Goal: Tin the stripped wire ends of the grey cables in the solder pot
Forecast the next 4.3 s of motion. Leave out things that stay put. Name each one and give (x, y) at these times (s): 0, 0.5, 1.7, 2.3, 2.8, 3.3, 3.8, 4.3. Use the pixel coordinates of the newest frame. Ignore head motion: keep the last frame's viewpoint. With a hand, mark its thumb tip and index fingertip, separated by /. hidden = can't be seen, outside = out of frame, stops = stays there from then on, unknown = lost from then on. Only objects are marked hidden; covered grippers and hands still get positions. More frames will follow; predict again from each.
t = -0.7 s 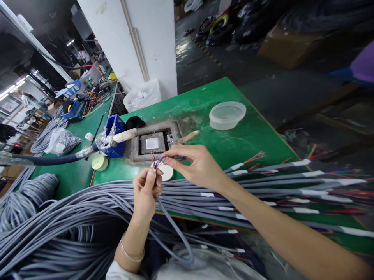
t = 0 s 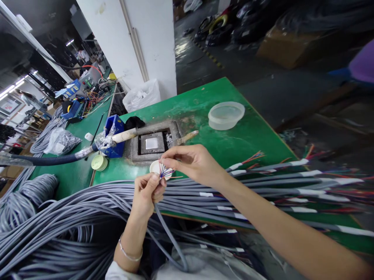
grey cable with stripped coloured wire ends: (165, 226) (175, 213) (180, 207) (168, 222) (161, 224) (167, 216) (169, 180) (172, 179)
left hand: (157, 172)/(162, 187) (148, 164)/(155, 167) (151, 162)/(150, 169) (149, 169)/(149, 181) (156, 170)/(150, 179) (156, 169)/(158, 172) (147, 142)/(148, 143) (151, 141)/(152, 141)
right hand: (160, 161)/(158, 165) (158, 166)/(157, 171) (158, 161)/(159, 169) (169, 147)/(168, 152) (179, 139)/(179, 147) (176, 140)/(177, 149) (186, 132)/(187, 142) (189, 129)/(188, 139)

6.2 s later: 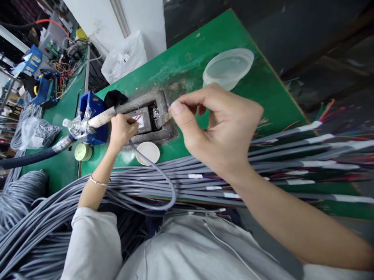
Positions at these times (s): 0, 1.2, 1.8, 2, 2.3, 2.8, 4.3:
grey cable with stripped coloured wire ends: (157, 168) (154, 216) (156, 211) (157, 218) (161, 217) (163, 212) (159, 210)
left hand: (136, 125)/(137, 127) (135, 154)/(137, 162) (124, 157)/(128, 159) (134, 161)/(137, 164) (134, 160)/(138, 168) (138, 159)/(141, 165) (132, 162)/(137, 170)
right hand: (174, 104)/(173, 122) (135, 151)/(133, 152) (137, 157)/(135, 161) (134, 153)/(135, 155) (139, 147)/(142, 156) (135, 151)/(136, 155) (133, 154)/(135, 159)

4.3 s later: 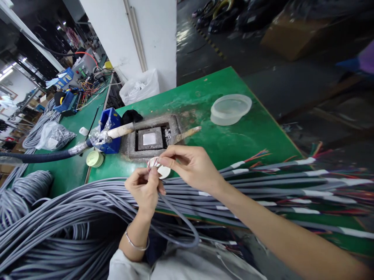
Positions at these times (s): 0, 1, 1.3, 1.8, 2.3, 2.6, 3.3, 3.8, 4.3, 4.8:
grey cable with stripped coloured wire ends: (178, 213) (180, 214) (178, 214) (184, 219) (177, 217) (175, 213) (176, 221) (174, 222) (162, 234) (173, 226)
left hand: (155, 165)/(156, 175) (156, 166)/(158, 175) (153, 166)/(156, 175) (170, 169)/(167, 179) (155, 168)/(155, 178) (155, 167)/(154, 178) (152, 170)/(153, 181) (149, 166)/(149, 180) (151, 170)/(149, 184) (148, 175)/(148, 190)
right hand: (157, 159)/(156, 165) (159, 158)/(156, 164) (162, 162)/(159, 167) (160, 159)/(159, 164) (160, 155)/(160, 163) (157, 161)/(155, 166) (157, 161)/(156, 166) (162, 157)/(164, 167) (161, 166)/(154, 170) (155, 167)/(157, 174)

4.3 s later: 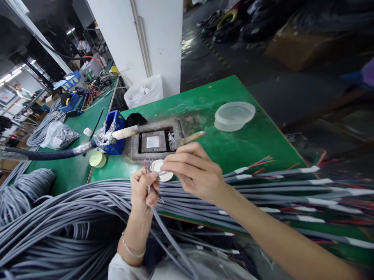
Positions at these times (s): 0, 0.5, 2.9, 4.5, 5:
grey cable with stripped coloured wire ends: (167, 233) (177, 225) (170, 238) hidden (175, 240)
left hand: (157, 170)/(153, 184) (154, 175)/(152, 190) (145, 180)/(136, 191) unknown

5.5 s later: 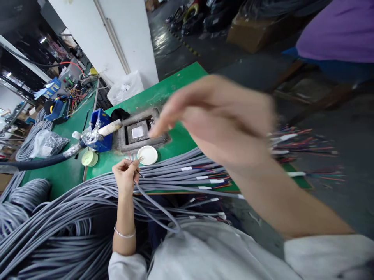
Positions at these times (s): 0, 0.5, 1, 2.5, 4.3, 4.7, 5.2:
grey cable with stripped coloured wire ends: (157, 205) (155, 200) (154, 198) (156, 194) (155, 162) stops
left hand: (139, 159)/(134, 171) (144, 156)/(139, 166) (146, 155)/(139, 164) (145, 154)/(141, 159) (136, 129)/(137, 131) (139, 130)/(139, 133) (141, 129)/(141, 133)
right hand: (158, 115)/(150, 118) (143, 155)/(142, 157) (147, 147)/(146, 150) (150, 138)/(149, 141) (158, 124)/(155, 129) stops

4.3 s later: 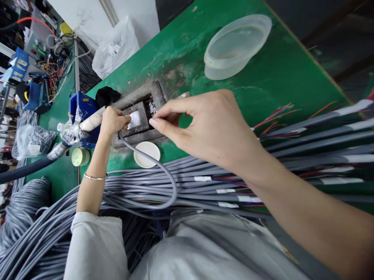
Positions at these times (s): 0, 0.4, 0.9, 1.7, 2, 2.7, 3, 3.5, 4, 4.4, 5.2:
grey cable with stripped coloured wire ends: (155, 161) (156, 161) (156, 164) (147, 240) (155, 219) (158, 234) (158, 234) (155, 241) (149, 237) (156, 210) (154, 194)
left hand: (127, 120)/(127, 123) (130, 121)/(131, 126) (132, 120)/(133, 126) (127, 166)/(127, 178) (114, 166)/(123, 160) (124, 169)/(138, 166) (128, 169)/(133, 161) (117, 177)/(126, 175) (117, 174)/(124, 176) (139, 159)/(137, 167) (132, 147)/(134, 152)
right hand: (153, 121)/(150, 128) (153, 121)/(150, 130) (154, 118)/(151, 127) (128, 156)/(125, 158) (129, 164)/(125, 166) (125, 160)/(126, 166) (125, 158)/(128, 166) (120, 169)/(120, 172) (127, 155)/(130, 162) (136, 138)/(136, 144) (144, 126)/(145, 135)

